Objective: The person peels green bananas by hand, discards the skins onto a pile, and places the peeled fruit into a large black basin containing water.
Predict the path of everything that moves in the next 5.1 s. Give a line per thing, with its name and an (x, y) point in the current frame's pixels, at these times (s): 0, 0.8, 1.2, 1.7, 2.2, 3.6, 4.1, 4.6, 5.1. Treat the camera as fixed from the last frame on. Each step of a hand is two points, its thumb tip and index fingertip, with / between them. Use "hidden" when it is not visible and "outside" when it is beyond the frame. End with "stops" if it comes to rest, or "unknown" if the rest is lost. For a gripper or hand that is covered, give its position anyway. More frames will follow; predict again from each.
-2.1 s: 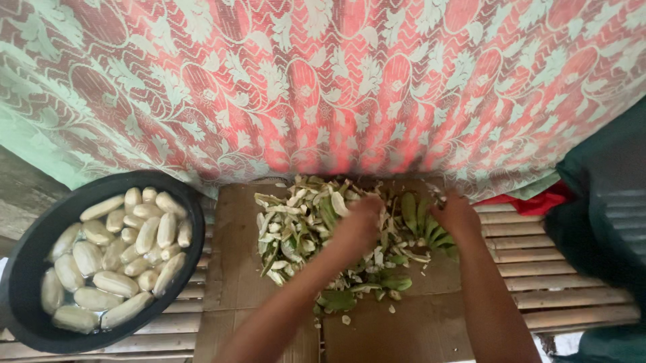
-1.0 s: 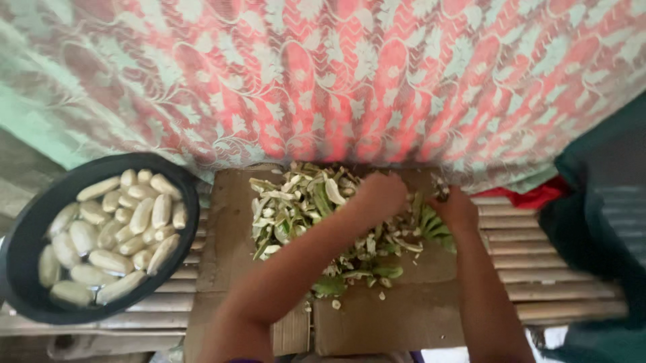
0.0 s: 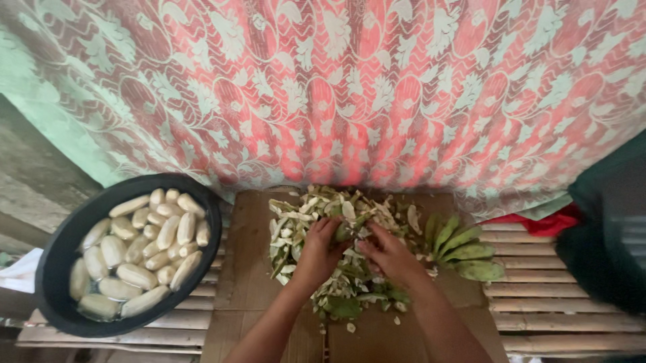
single banana: (338, 231) (326, 235) (254, 208) (312, 210) (312, 215) (319, 233) (312, 234) (308, 223) (305, 221)
yellow-handled knife: hidden (364, 255) (376, 237) (349, 221) hidden (339, 235) (383, 254) (348, 269) (341, 261)
left hand: (347, 242)/(343, 217) (338, 249)/(329, 226) (261, 214)/(257, 202) (296, 208)/(311, 202) (294, 209)/(310, 211) (310, 230)/(330, 228) (305, 224)/(313, 217) (299, 217)/(307, 212) (297, 216)/(308, 213)
right hand: (359, 242)/(366, 221) (355, 227)/(351, 231) (364, 207)/(361, 212) (347, 203)/(345, 209) (338, 222)/(354, 200) (333, 240)/(339, 223) (370, 227)/(367, 216) (331, 245)/(327, 221) (321, 247)/(323, 218)

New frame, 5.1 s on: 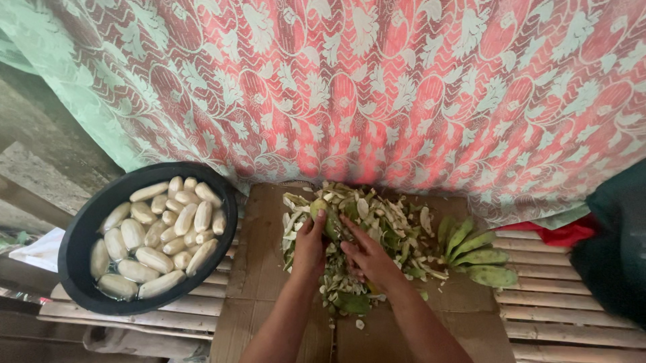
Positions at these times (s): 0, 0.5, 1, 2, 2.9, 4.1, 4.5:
single banana: (326, 219) (327, 218) (331, 222) (333, 218) (334, 225) (340, 238) (340, 228)
yellow-handled knife: (359, 260) (356, 259) (361, 261) (362, 257) (367, 251) (377, 270) (374, 267)
left hand: (319, 213)/(328, 211) (324, 216)/(326, 207) (328, 221)/(327, 210) (337, 226)/(323, 205) (330, 226)/(329, 209) (336, 246)/(339, 224) (348, 242)/(340, 221)
right hand: (341, 245)/(344, 217) (350, 235)/(349, 219) (348, 242)/(344, 221) (354, 227)/(349, 215) (350, 231)/(349, 208) (367, 238)/(352, 231) (362, 249)/(358, 229)

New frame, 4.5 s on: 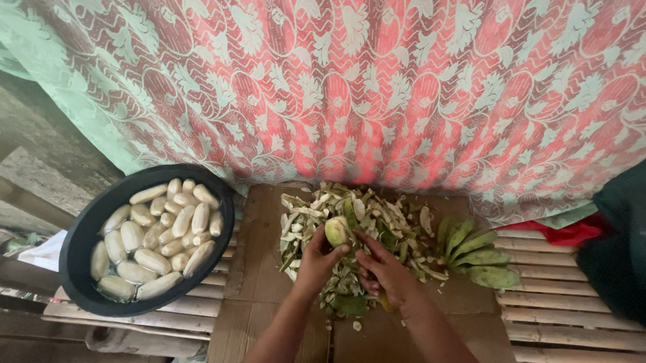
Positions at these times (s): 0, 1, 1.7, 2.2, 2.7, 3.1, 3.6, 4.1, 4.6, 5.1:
single banana: (337, 232) (331, 231) (323, 228) (324, 226) (329, 229) (325, 225) (330, 231) (331, 239) (317, 234) (305, 210)
yellow-handled knife: (371, 272) (357, 264) (365, 255) (355, 260) (364, 275) (355, 270) (365, 269) (370, 267) (384, 253) (394, 243)
left hand: (345, 246)/(337, 225) (331, 236)/(324, 221) (318, 230)/(316, 213) (321, 229)/(317, 214) (326, 234)/(319, 213) (330, 236)/(314, 214) (328, 231)/(327, 217) (329, 241)/(321, 220) (307, 229)/(319, 223) (294, 211)/(306, 205)
right hand: (359, 254)/(355, 233) (347, 260)/(352, 235) (352, 247)/(358, 224) (341, 258)/(344, 229) (350, 258)/(348, 234) (346, 247)/(344, 231) (350, 247)/(347, 228) (353, 246)/(345, 238) (364, 233)/(357, 217) (373, 222)/(381, 210)

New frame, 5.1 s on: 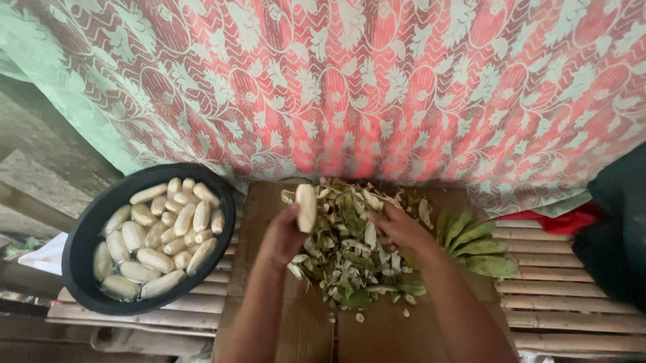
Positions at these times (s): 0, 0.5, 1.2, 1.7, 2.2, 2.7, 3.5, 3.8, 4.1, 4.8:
single banana: (306, 208) (341, 214) (342, 222) (327, 215) (330, 218) (333, 218) (338, 221) (341, 228) (314, 225) (336, 207)
yellow-handled knife: (394, 238) (360, 227) (373, 249) (360, 253) (368, 262) (363, 259) (372, 257) (376, 253) (409, 245) (373, 250)
left hand: (294, 209)/(306, 203) (342, 224)/(342, 209) (343, 231)/(340, 213) (326, 221)/(324, 209) (328, 222)/(326, 210) (336, 225)/(331, 212) (335, 223)/(338, 213) (342, 231)/(342, 220) (318, 231)/(317, 215) (335, 212)/(337, 200)
right hand: (373, 218)/(380, 206) (348, 226)/(357, 199) (359, 219)/(351, 205) (346, 250)/(350, 221) (356, 243)/(354, 222) (352, 238)/(350, 221) (355, 238)/(355, 217) (359, 230)/(356, 213) (387, 219)/(387, 206) (358, 233)/(361, 207)

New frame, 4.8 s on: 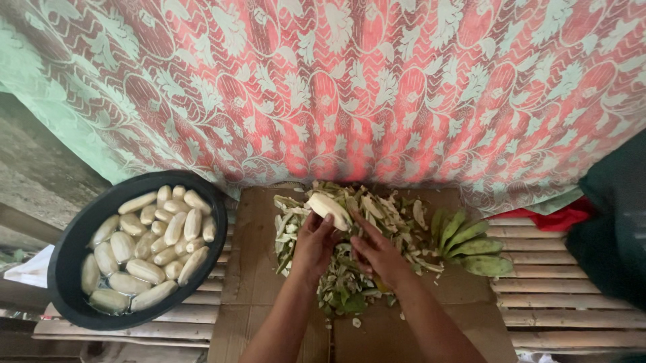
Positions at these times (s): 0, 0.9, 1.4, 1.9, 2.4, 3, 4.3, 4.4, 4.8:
single banana: (329, 211) (335, 221) (327, 230) (327, 233) (336, 236) (324, 229) (322, 218) (327, 223) (328, 222)
yellow-handled knife: (368, 254) (372, 258) (368, 266) (365, 264) (371, 259) (377, 241) (381, 245) (369, 255) (358, 243)
left hand: (328, 216)/(329, 203) (333, 227)/(332, 211) (325, 236)/(321, 216) (326, 239)/(317, 219) (335, 241)/(334, 225) (320, 233)/(320, 214) (328, 228)/(323, 208) (329, 227)/(324, 209) (335, 234)/(327, 220)
right hand: (352, 238)/(354, 210) (351, 248)/(351, 215) (351, 243)/(343, 225) (348, 238)/(341, 223) (354, 236)/(350, 223) (356, 225)/(365, 197) (369, 216)/(361, 202) (356, 230)/(354, 213) (343, 236)/(341, 215)

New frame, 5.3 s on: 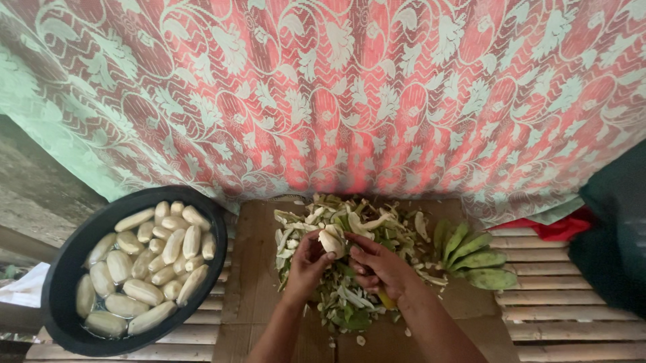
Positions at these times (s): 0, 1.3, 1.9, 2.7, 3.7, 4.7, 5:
single banana: (332, 241) (333, 243) (314, 237) (315, 239) (323, 245) (328, 257) (331, 257)
yellow-handled knife: (370, 274) (370, 269) (350, 262) (374, 272) (357, 257) (363, 257) (369, 252)
left hand: (332, 253)/(325, 231) (336, 249)/(323, 233) (310, 240)/(310, 235) (308, 243)/(309, 227) (313, 243)/(318, 230) (320, 254)/(327, 239) (322, 254)/(327, 239)
right hand: (354, 248)/(344, 234) (354, 237)/(350, 224) (338, 266)/(338, 234) (354, 246)/(353, 225) (344, 251)/(348, 226) (349, 256)/(345, 232) (353, 252)/(347, 228)

